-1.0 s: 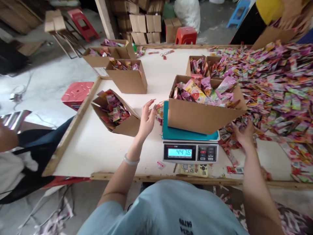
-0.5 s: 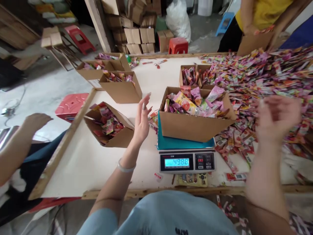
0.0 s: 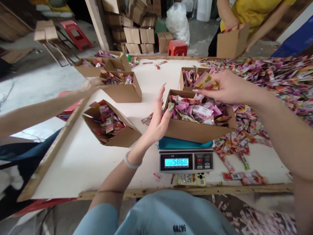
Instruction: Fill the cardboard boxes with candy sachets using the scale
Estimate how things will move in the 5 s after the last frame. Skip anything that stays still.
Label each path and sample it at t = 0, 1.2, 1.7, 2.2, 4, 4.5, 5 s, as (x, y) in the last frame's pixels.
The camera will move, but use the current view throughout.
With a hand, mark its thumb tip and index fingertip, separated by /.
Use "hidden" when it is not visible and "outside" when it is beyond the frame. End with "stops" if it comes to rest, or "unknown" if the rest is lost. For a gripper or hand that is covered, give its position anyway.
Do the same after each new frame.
open cardboard box of sachets: (200, 119) (200, 119) (200, 119) (200, 119) (200, 119) (154, 108) (123, 101)
left hand: (169, 114)/(165, 88) (160, 107)/(164, 84) (159, 112)/(165, 88) (159, 115)/(164, 92) (151, 122)/(158, 99) (136, 119)/(144, 113) (137, 116)/(141, 111)

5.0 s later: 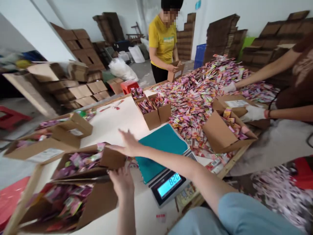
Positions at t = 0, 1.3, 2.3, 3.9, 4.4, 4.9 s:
open cardboard box of sachets: (88, 163) (86, 177) stops
open cardboard box of sachets: (227, 133) (150, 148) (155, 145) stops
bunch of candy sachets: hidden hidden hidden (151, 117) (181, 101) (201, 91)
right hand: (119, 144)/(123, 133) (165, 143)/(166, 138) (171, 111)/(171, 107) (147, 117)/(152, 114) unknown

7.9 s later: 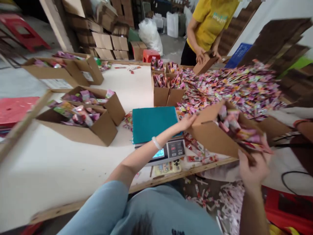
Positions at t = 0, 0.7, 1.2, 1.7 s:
open cardboard box of sachets: (227, 133) (158, 111) stops
left hand: (196, 116)/(198, 119) (122, 110)/(128, 107) (112, 107)/(120, 105) (116, 108)/(123, 105)
right hand: (235, 154)/(237, 149) (194, 110)/(199, 106) (183, 121)/(191, 113) (192, 121)/(193, 120)

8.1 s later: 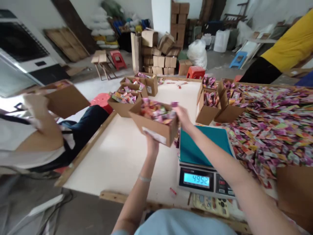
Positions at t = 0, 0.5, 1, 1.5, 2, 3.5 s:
labelled cardboard box of sachets: (156, 121) (128, 119) stops
labelled cardboard box of sachets: (208, 106) (208, 106) (208, 103) (209, 94) (213, 131) (218, 136)
left hand: (145, 131)/(152, 126) (122, 127)/(108, 122) (192, 104)/(192, 111) unknown
right hand: (173, 105)/(173, 115) (177, 98)/(185, 96) (203, 103)/(202, 106) (218, 100)/(217, 106) (255, 142)/(257, 130) (208, 122)/(207, 121)

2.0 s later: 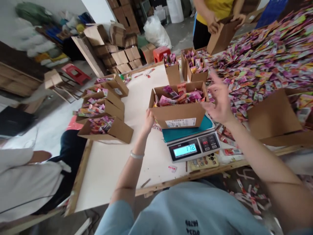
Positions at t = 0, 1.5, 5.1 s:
left hand: (153, 108)/(155, 106) (148, 101)/(146, 91) (149, 102)/(147, 92)
right hand: (205, 101)/(206, 90) (169, 101)/(171, 100) (238, 64)/(248, 51)

